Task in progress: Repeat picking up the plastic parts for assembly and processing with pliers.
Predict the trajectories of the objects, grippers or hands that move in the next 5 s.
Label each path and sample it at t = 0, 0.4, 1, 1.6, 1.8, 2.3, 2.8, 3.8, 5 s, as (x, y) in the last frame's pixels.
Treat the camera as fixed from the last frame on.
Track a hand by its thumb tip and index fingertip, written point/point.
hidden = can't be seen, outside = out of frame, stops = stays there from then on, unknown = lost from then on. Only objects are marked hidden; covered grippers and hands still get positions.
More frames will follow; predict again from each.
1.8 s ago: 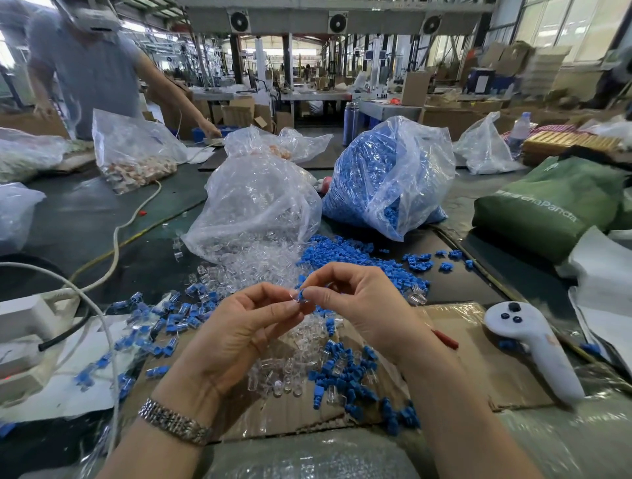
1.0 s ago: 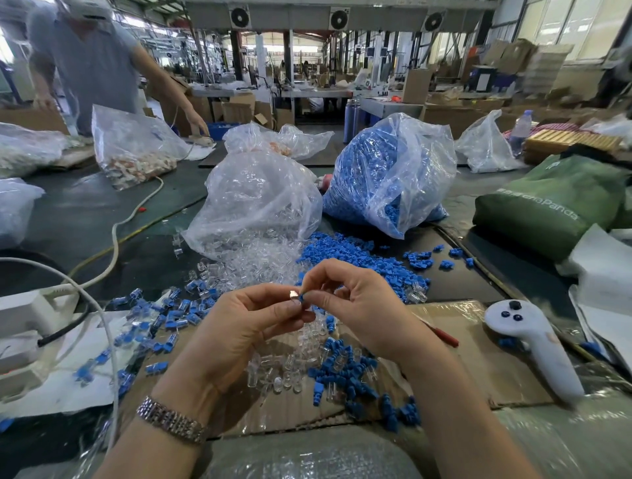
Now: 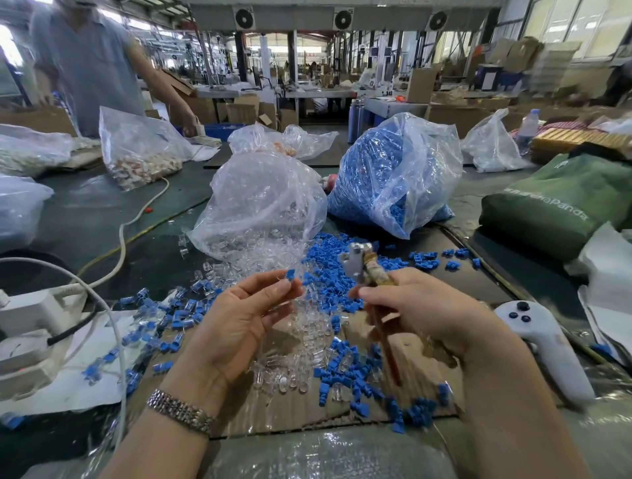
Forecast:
red-handled pliers: (371, 277) (323, 301) (323, 301) (323, 301) (311, 291) (379, 297) (441, 330) stops
small blue and clear plastic part: (290, 275) (290, 274) (295, 282) (289, 284) (281, 274) (245, 305) hidden hidden hidden
left hand: (285, 290)/(290, 277) (284, 290)/(290, 275) (291, 295)/(294, 281) (291, 292)/(292, 280) (278, 286)/(283, 274) (258, 300)/(263, 294) (289, 329)/(291, 327) (318, 338)/(315, 331) (308, 304)/(314, 305)
right hand: (355, 293)/(361, 308) (313, 326)/(313, 339) (305, 316)/(321, 344) (303, 314)/(320, 351) (303, 299)/(310, 338) (376, 309)/(397, 309) (363, 332)/(382, 333) (354, 335)/(353, 333) (320, 299)/(314, 295)

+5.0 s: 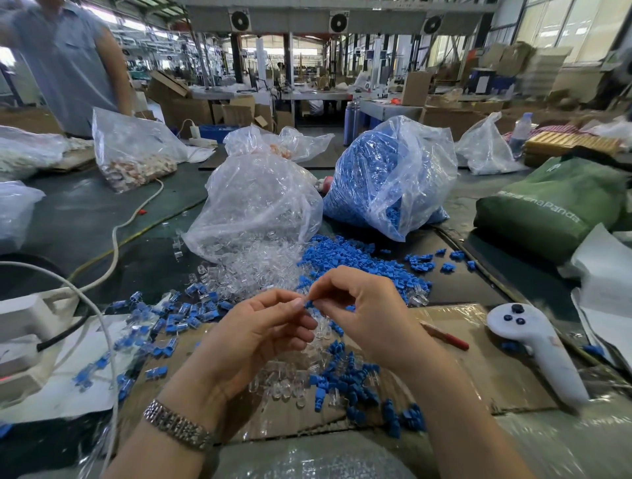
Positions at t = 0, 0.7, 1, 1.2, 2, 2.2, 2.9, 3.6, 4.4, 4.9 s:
red-handled pliers: (438, 335) (438, 335) (438, 335) (438, 335) (383, 277) (340, 289) (305, 298) (357, 273) (454, 341) (454, 341)
small blue and clear plastic part: (305, 301) (305, 302) (306, 306) (305, 306) (283, 277) (278, 272) (281, 274) (268, 277) hidden hidden
left hand: (303, 307)/(309, 309) (305, 316)/(307, 304) (310, 318)/(307, 306) (308, 320)/(309, 307) (279, 293)/(282, 281) (275, 287)/(277, 275) (275, 286)/(282, 275) (260, 285)/(268, 273) (292, 316)/(300, 305) (304, 344)/(294, 336)
right hand: (315, 303)/(309, 299) (315, 303)/(312, 303) (314, 305)/(311, 306) (311, 307)/(309, 304) (369, 289)/(384, 307) (332, 314)/(329, 320) (289, 308)/(302, 339) (342, 283)/(362, 302) (348, 308)/(338, 312) (336, 329)/(336, 326)

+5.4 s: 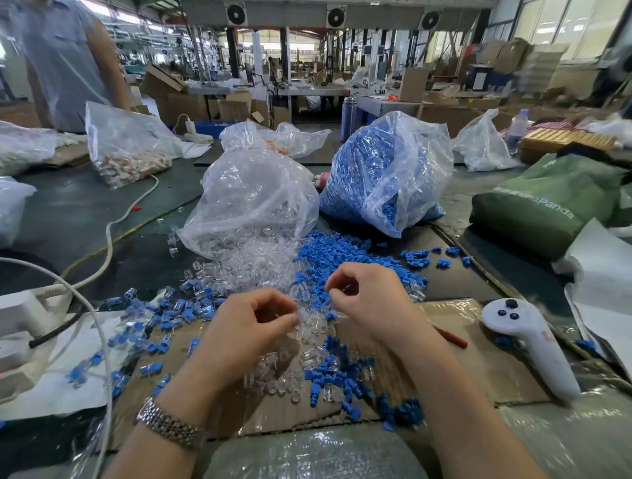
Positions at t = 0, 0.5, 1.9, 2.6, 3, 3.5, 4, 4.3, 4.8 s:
red-handled pliers: (447, 336) (447, 336) (337, 292) (315, 296) (305, 292) (373, 294) (449, 350) stops
small blue and clear plastic part: hidden (302, 290) (281, 271) (288, 278) (275, 274) hidden hidden hidden hidden
left hand: (299, 321)/(297, 316) (293, 302)/(304, 294) (275, 285)/(279, 273) (284, 289)/(288, 280) (277, 284)/(277, 276) (282, 310)/(288, 309) (290, 319)/(289, 313) (287, 310)/(291, 305) (286, 301)/(292, 289)
right hand: (333, 290)/(328, 291) (313, 287)/(310, 289) (334, 317)/(328, 326) (297, 308)/(312, 338) (300, 299)/(310, 331) (373, 303)/(394, 314) (338, 302)/(344, 284) (328, 312)/(324, 309) (317, 284)/(323, 283)

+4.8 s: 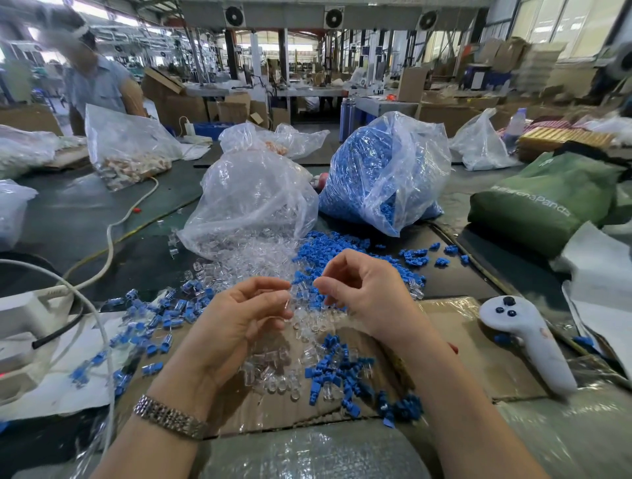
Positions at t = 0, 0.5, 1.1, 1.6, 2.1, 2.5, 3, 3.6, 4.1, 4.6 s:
red-handled pliers: (452, 348) (452, 348) (452, 348) (400, 320) (369, 304) (353, 277) (304, 302) (298, 296) (366, 300) (411, 335)
small blue and clear plastic part: hidden (302, 297) (304, 300) (305, 297) (294, 287) (284, 275) (279, 275) (276, 275) hidden hidden
left hand: (286, 300)/(291, 288) (294, 295)/(308, 295) (300, 310)/(305, 299) (302, 309)/(304, 298) (289, 302)/(295, 289) (277, 291)/(282, 279) (275, 289)/(280, 276) (275, 286)/(281, 273) (222, 298)/(226, 282) (261, 324)/(273, 322)
right hand: (316, 283)/(322, 282) (305, 294)/(308, 289) (309, 298)/(308, 298) (312, 295)/(318, 284) (361, 323)/(387, 319) (339, 296)/(341, 307) (297, 323)/(301, 334) (285, 300)/(299, 340) (363, 311)/(386, 307) (337, 335)/(330, 334)

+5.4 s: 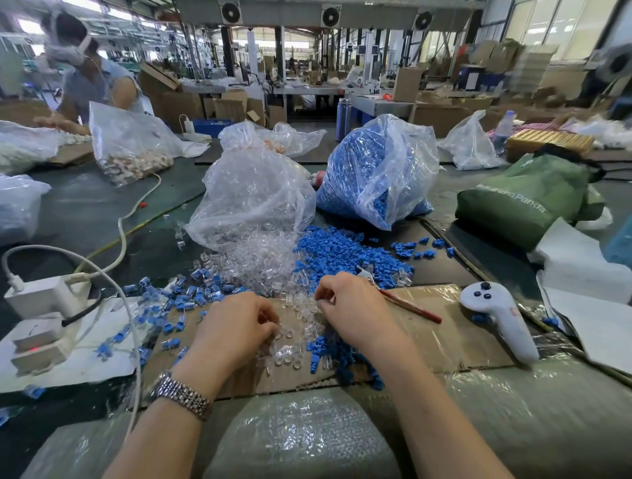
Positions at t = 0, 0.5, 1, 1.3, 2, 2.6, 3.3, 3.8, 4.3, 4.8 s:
red-handled pliers: (400, 301) (400, 301) (400, 301) (400, 301) (365, 284) (371, 258) (312, 299) (315, 298) (351, 278) (425, 314)
small blue and clear plastic part: hidden (301, 290) (291, 295) (294, 298) (292, 292) (286, 282) (278, 277) (279, 281) hidden hidden
left hand: (281, 319)/(281, 320) (285, 310)/(293, 295) (295, 306)/(293, 300) (288, 306)/(295, 297) (283, 303)/(290, 291) (278, 297)/(285, 285) (271, 290)/(277, 277) (274, 292)/(281, 279) (220, 289)/(218, 281) (278, 304)/(279, 294)
right hand: (320, 296)/(317, 299) (309, 283)/(308, 285) (296, 294)/(295, 294) (297, 295)/(296, 295) (363, 291)/(388, 288) (365, 280)/(369, 292) (297, 320)/(305, 334) (293, 310)/(305, 339) (344, 292)/(361, 294) (346, 289)/(352, 274)

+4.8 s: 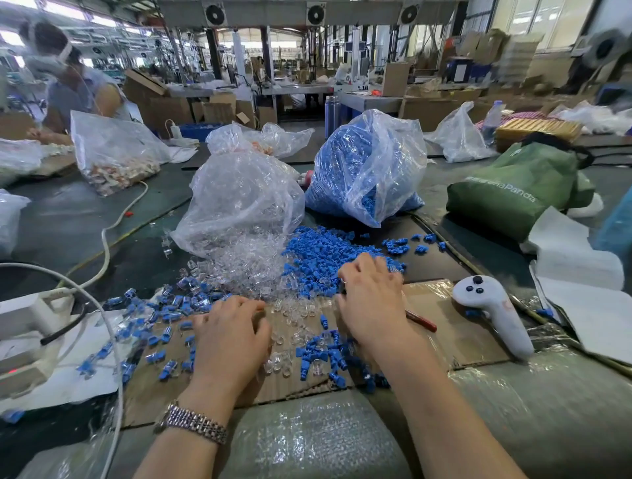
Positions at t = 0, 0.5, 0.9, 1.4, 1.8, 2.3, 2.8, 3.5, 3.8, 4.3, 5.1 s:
red-handled pliers: (419, 320) (419, 320) (419, 320) (419, 320) (419, 320) (419, 320) (419, 320) (356, 291) (367, 266) (293, 301) (282, 302)
small blue and clear plastic part: hidden hidden hidden hidden hidden (293, 296) (291, 304) (284, 295) (279, 289) (263, 279) (261, 280)
left hand: (266, 309)/(267, 299) (271, 321)/(282, 311) (279, 328)/(287, 322) (291, 335)/(293, 331) (276, 314)/(276, 300) (287, 310)/(295, 293) (287, 317)/(292, 300) (278, 306)/(284, 291) (272, 301)/(279, 287) (260, 293)/(266, 279) (259, 289)/(263, 278)
right hand: (335, 290)/(341, 275) (314, 306)/(309, 299) (327, 304)/(327, 309) (307, 320)/(318, 317) (315, 294)/(319, 296) (299, 291)/(296, 289) (293, 303)/(292, 303) (358, 307)/(381, 303) (360, 287)/(368, 301) (296, 330)/(298, 343) (275, 314)/(292, 334)

